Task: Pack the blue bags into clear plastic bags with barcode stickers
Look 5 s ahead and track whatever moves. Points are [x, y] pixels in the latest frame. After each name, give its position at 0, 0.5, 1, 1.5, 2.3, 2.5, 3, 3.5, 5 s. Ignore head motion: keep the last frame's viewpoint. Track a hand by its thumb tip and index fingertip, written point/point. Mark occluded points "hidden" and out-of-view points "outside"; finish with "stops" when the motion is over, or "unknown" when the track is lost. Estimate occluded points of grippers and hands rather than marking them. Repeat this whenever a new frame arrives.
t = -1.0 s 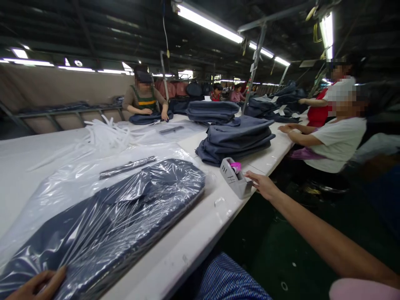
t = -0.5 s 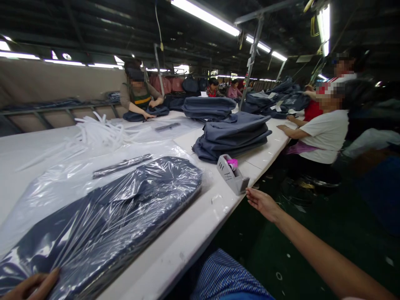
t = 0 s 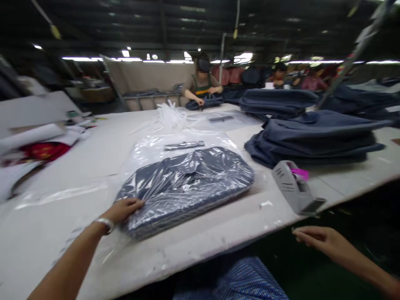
blue bag wrapped in clear plastic: hidden [192, 184] [188, 185] [199, 184] [189, 183] [189, 185] [186, 182] hidden [208, 199]
piece of clear tape: [293, 231] [161, 206] [142, 205] hidden hidden hidden hidden hidden hidden
barcode sticker sheet: [71, 242] [71, 242] [71, 242] [71, 242] [71, 242] [71, 242] [71, 242] hidden [59, 282]
right hand: [295, 234]/[291, 233] [163, 207]/[169, 207] [144, 205]/[150, 200] [147, 189]/[151, 184] [221, 205]/[215, 206] [217, 202]/[215, 202] [205, 197]/[206, 191] [231, 140]/[231, 129] [73, 297]/[81, 292]

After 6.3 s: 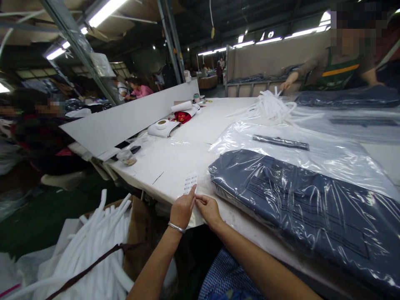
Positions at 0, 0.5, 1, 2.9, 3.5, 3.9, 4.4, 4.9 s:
barcode sticker sheet: [191, 195] [191, 197] [190, 194] [190, 193] [187, 191] [190, 181] stops
barcode sticker: hidden hidden hidden [189, 188] [175, 187] [219, 192] [298, 203] [310, 186]
left hand: [193, 198]/[194, 186] [192, 192]/[183, 180] [189, 188]/[181, 179] [191, 192]/[189, 183] [170, 186]/[167, 183] [218, 194]/[213, 183] [281, 202]/[286, 187] [314, 182]/[302, 167]
right hand: [194, 200]/[192, 197] [196, 198]/[193, 195] [196, 186]/[193, 189] [194, 187]/[193, 188] [193, 187]/[194, 183] [225, 200]/[220, 191] [308, 206]/[296, 206] [316, 186]/[313, 187]

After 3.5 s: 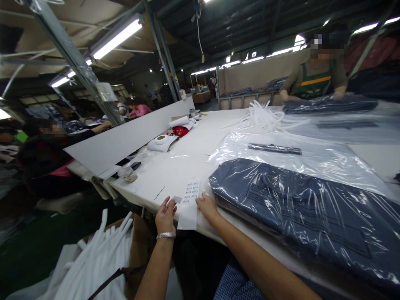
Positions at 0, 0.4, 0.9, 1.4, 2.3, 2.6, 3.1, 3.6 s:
barcode sticker sheet: [189, 203] [192, 194] stops
barcode sticker: [177, 200] [221, 202] [295, 206] [305, 189] [293, 191] [291, 192] [303, 199] [292, 192]
left hand: [173, 200]/[169, 197] [220, 204]/[214, 194] [280, 207]/[282, 192] [307, 185]/[296, 172] [289, 188]/[289, 175] [287, 191]/[288, 175] [300, 205]/[306, 195] [237, 166]/[227, 159]
right hand: [195, 199]/[196, 195] [227, 210]/[222, 201] [304, 208]/[294, 210] [310, 188]/[308, 190] [299, 191]/[298, 185] [298, 193]/[296, 186] [312, 205]/[307, 203] [352, 269]/[315, 259]

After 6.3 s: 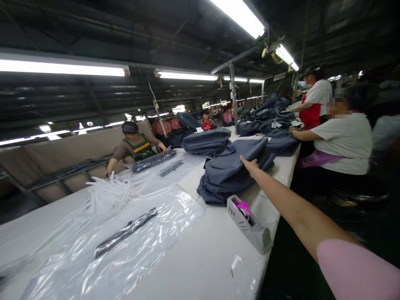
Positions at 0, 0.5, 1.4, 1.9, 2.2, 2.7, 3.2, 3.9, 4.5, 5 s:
blue fabric bag with hang tags: hidden [238, 162] [144, 293] outside outside outside outside outside outside outside

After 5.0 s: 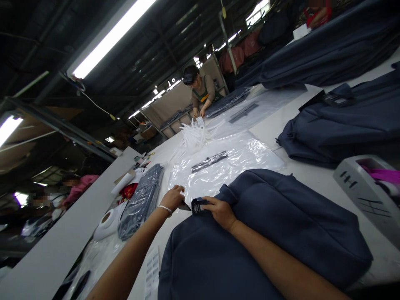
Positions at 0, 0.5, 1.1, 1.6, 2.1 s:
blue fabric bag with hang tags: [256, 240] [260, 241] [259, 243] [254, 250] [240, 260]
left hand: [183, 205]/[185, 203] [190, 217]/[193, 220] [194, 224]/[185, 219] [198, 234]/[188, 222] [201, 242]/[203, 226]
right hand: [209, 207]/[201, 208] [210, 213]/[201, 213] [213, 209]/[207, 202] [217, 245]/[210, 241] [229, 269]/[220, 256]

